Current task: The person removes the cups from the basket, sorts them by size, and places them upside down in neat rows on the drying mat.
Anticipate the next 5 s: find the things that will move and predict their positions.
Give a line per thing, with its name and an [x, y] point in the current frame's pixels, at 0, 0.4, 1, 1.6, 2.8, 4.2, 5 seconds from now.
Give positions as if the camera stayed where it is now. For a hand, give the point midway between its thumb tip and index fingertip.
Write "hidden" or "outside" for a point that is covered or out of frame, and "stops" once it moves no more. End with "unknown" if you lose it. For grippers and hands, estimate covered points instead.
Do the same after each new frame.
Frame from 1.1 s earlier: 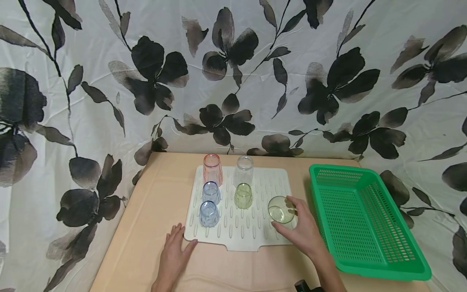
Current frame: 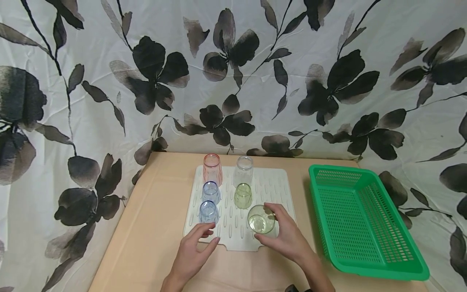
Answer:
translucent green cup: [261, 220] [254, 226] [248, 232] [246, 238] [242, 237] [249, 231] [248, 219]
left hand: [216, 234] [232, 235] [240, 236] [244, 241] [242, 241] [213, 234] [195, 231]
right hand: [258, 222] [250, 229] [245, 234] [243, 242] [236, 246] [249, 227] [247, 216]

